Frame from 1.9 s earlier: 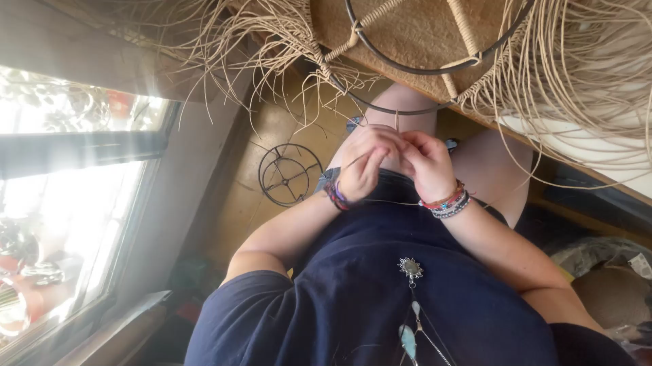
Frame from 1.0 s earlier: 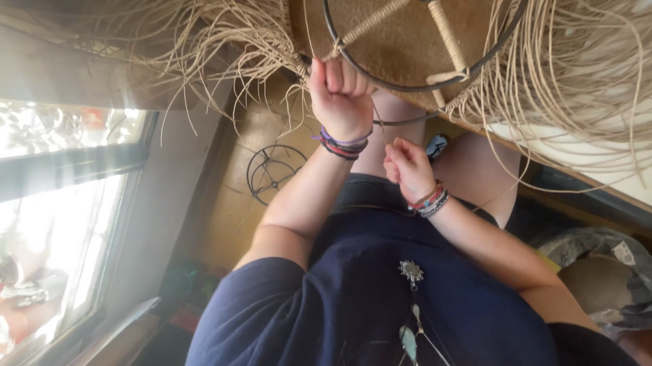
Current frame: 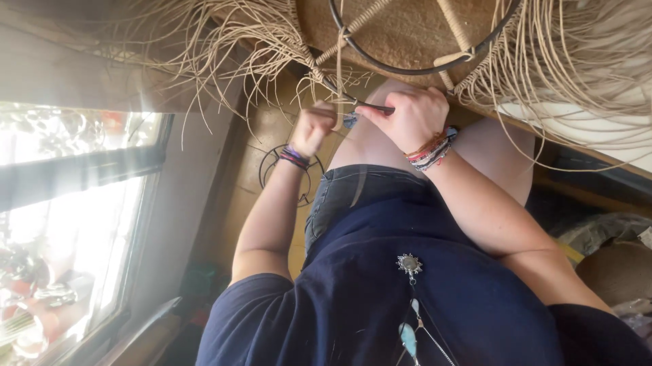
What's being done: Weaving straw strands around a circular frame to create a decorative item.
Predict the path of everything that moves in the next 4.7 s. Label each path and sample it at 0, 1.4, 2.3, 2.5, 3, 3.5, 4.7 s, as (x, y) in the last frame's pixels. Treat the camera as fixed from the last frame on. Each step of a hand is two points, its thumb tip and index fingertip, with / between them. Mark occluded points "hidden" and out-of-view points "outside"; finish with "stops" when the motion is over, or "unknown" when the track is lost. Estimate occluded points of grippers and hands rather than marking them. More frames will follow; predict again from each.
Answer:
thin straw strand: hidden (428, 200) (424, 199) (421, 195) (420, 191) (396, 157) (386, 158)
left hand: (330, 122)/(322, 137) (370, 121)/(382, 148) (405, 141)/(425, 125) (400, 145)/(426, 131) (413, 166)/(435, 168) (331, 110)/(353, 110) (384, 131)/(387, 95)
right hand: (359, 112)/(393, 110) (510, 189)/(491, 189) (440, 223)/(430, 227) (449, 226)/(434, 233) (452, 216)/(431, 223) (451, 183)/(436, 182) (435, 146)/(422, 144)

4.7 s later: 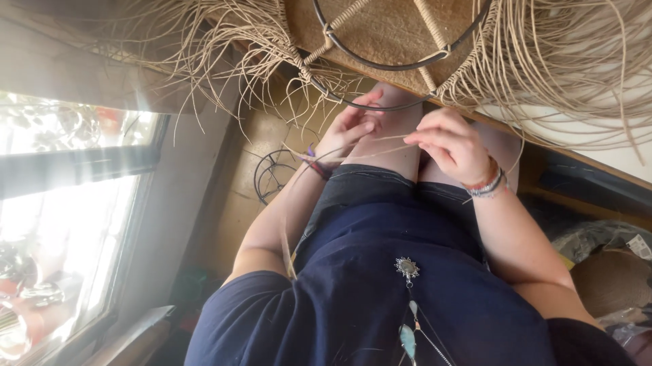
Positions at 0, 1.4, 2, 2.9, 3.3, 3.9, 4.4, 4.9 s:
round wire frame with straw fringe: (387, 20) (387, 20) (387, 20) (395, 20) (392, 16) (394, 17) (392, 5) outside
thin straw strand: (372, 150) (398, 107) (384, 127) (383, 117) (374, 123) (339, 118) (321, 93) hidden
left hand: (373, 128)/(376, 93) (401, 113)/(395, 73) (376, 174)/(370, 157) (322, 49)/(335, 80) (338, 131)/(347, 159) (327, 126)/(315, 149) (309, 105)/(300, 124) (310, 122)/(306, 131)
right hand: (418, 139)/(407, 137) (412, 123)/(408, 122) (390, 133)/(379, 130) (392, 137)/(402, 149) (378, 157)/(388, 155) (359, 112)/(376, 106) (351, 105)/(381, 106) (480, 75)/(476, 72)

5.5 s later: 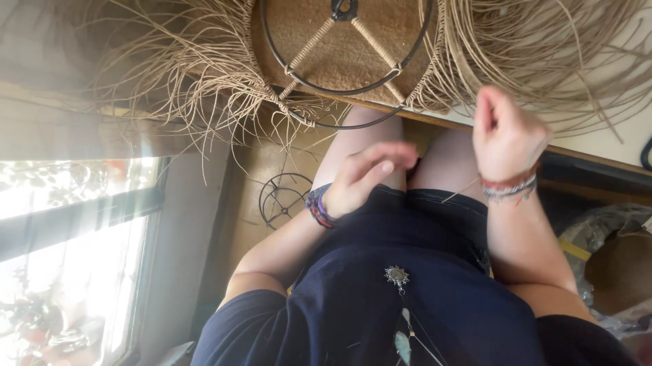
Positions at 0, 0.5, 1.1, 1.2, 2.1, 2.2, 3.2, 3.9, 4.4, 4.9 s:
thin straw strand: (474, 86) (434, 155) (429, 220) (430, 211) (400, 164) (400, 163) (383, 147) (363, 102) (350, 147) (377, 227)
left hand: (391, 164)/(411, 150) (382, 120)/(405, 111) (349, 145)/(365, 156) (351, 147)/(370, 144) (398, 155)/(435, 146) (400, 156)/(434, 151) (282, 100)/(305, 119) (278, 148)/(314, 130) (345, 138)/(340, 104) (361, 169)/(361, 163)
right hand: (485, 89)/(481, 92) (489, 171)/(490, 164) (613, 149)/(585, 139) (566, 152)/(558, 156) (415, 174)/(406, 176) (415, 172)/(406, 173) (428, 167)/(432, 172) (390, 119)/(382, 106) (367, 116)/(364, 114) (399, 146)/(385, 145)

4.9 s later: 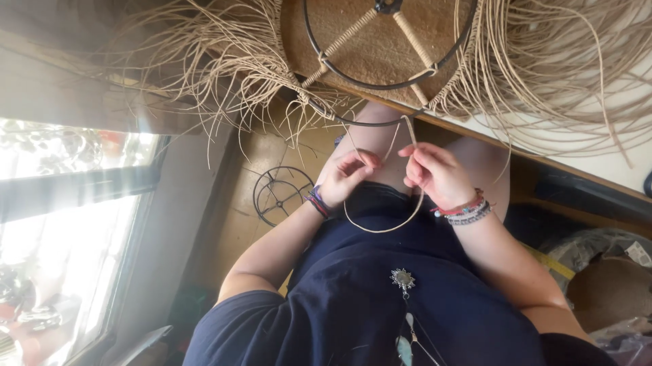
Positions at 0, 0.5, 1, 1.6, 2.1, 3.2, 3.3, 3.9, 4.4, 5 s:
thin straw strand: (385, 230) (405, 165) (392, 154) (369, 137) (370, 134) (345, 136) (333, 151) hidden hidden hidden
thin straw strand: hidden hidden hidden hidden hidden hidden hidden hidden (509, 82) (487, 125)
left hand: (375, 170)/(376, 165) (412, 126)/(412, 118) (380, 147)/(376, 106) (348, 149)/(370, 158) (309, 68)/(317, 99) (313, 140)/(311, 165) (319, 139)/(308, 159) (304, 124)/(309, 140) (380, 159)/(367, 168) (447, 109)/(460, 86)
right hand: (416, 152)/(402, 149) (403, 168)/(399, 161) (397, 152)/(389, 157) (377, 156)/(374, 150) (382, 152)/(394, 165) (365, 129)/(366, 120) (356, 126)/(373, 122) (465, 86)/(462, 88) (509, 81)/(514, 79) (510, 133)/(510, 129)

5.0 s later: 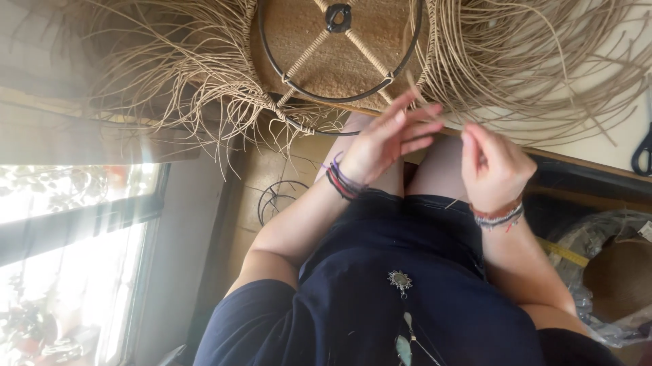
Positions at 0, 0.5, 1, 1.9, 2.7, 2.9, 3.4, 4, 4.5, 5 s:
thin straw strand: (446, 124) (442, 203) (422, 213) (398, 173) (342, 155) (337, 153) (352, 182) (380, 180) (369, 144) (365, 158)
left hand: (403, 114)/(420, 90) (372, 138)/(381, 160) (369, 170)/(368, 147) (377, 144)/(397, 139) (271, 105)/(272, 101) (266, 104)/(265, 100) (255, 143)/(269, 124) (343, 144)/(345, 142) (390, 164)/(390, 157) (340, 159)/(324, 124)
right hand: (469, 129)/(469, 125) (573, 146)/(607, 128) (458, 185)/(443, 189) (412, 183)/(402, 186) (397, 199)/(393, 208) (397, 193)/(395, 206) (409, 183)/(398, 187) (371, 141)/(382, 108) (378, 171)/(382, 161) (371, 161)/(365, 164)

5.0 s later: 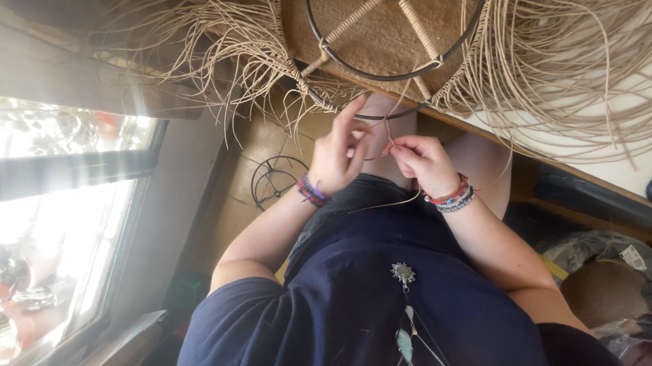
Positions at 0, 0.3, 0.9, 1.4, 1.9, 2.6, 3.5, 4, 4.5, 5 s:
round wire frame with straw fringe: (385, 25) (385, 25) (382, 23) (386, 18) (378, 15) (378, 20) stops
thin straw strand: (389, 142) (380, 143) (373, 124) (372, 120) (364, 127) (314, 122) hidden hidden hidden hidden
left hand: (364, 139)/(356, 98) (336, 189)/(334, 183) (311, 67)/(329, 104) (292, 50)/(313, 81) (322, 134)/(336, 172) (308, 111)/(299, 123) (295, 58)/(294, 46) (293, 60)/(294, 65) (278, 99)/(286, 85) (298, 95)/(299, 90)
right hand: (393, 146)/(385, 149) (387, 142)/(377, 141) (379, 135)/(388, 149) (384, 145)/(397, 158) (360, 159)/(361, 161) (349, 114)/(375, 118) (336, 108)/(341, 110) (314, 93)/(320, 99) (315, 98)/(325, 107) (313, 98)/(323, 108)

